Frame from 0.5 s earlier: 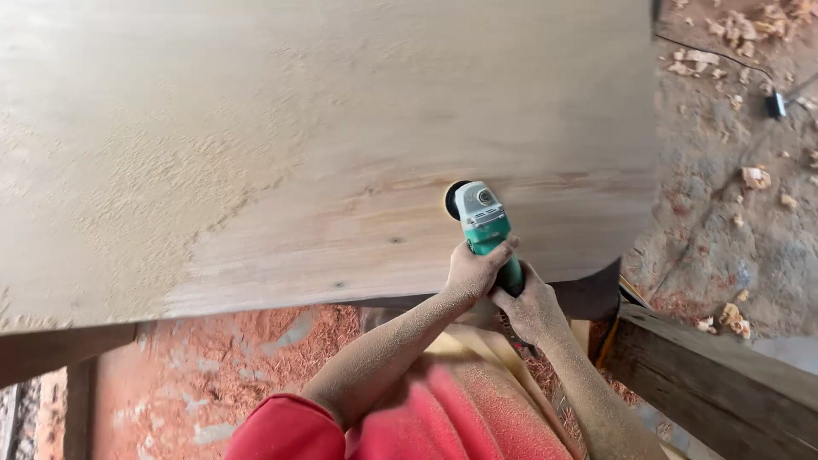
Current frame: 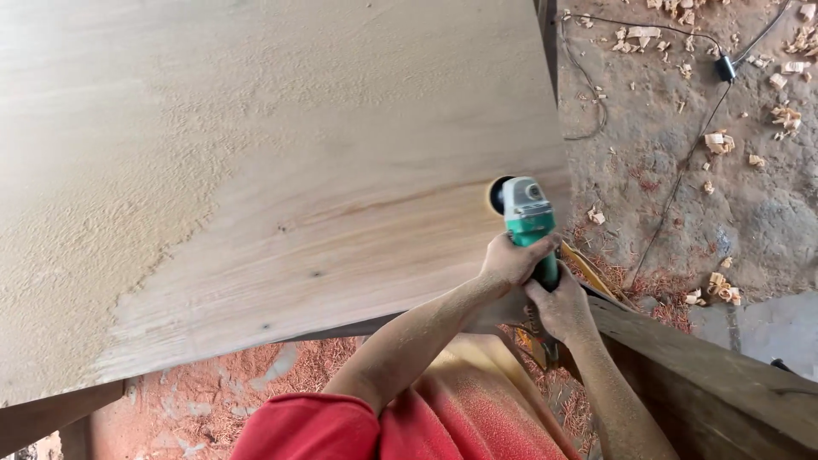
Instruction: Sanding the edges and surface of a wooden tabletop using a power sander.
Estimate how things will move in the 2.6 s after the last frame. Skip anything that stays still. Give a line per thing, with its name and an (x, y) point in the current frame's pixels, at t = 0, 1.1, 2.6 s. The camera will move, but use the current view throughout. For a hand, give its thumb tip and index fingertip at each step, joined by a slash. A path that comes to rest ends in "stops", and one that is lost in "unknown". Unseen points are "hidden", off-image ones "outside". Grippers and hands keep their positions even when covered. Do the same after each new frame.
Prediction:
green and silver power sander: (529, 224) (344, 249) (582, 193)
left hand: (553, 239)/(540, 243) (366, 262)/(371, 265) (605, 212)/(581, 222)
right hand: (523, 283)/(538, 269) (347, 309)/(373, 284) (562, 249)/(570, 248)

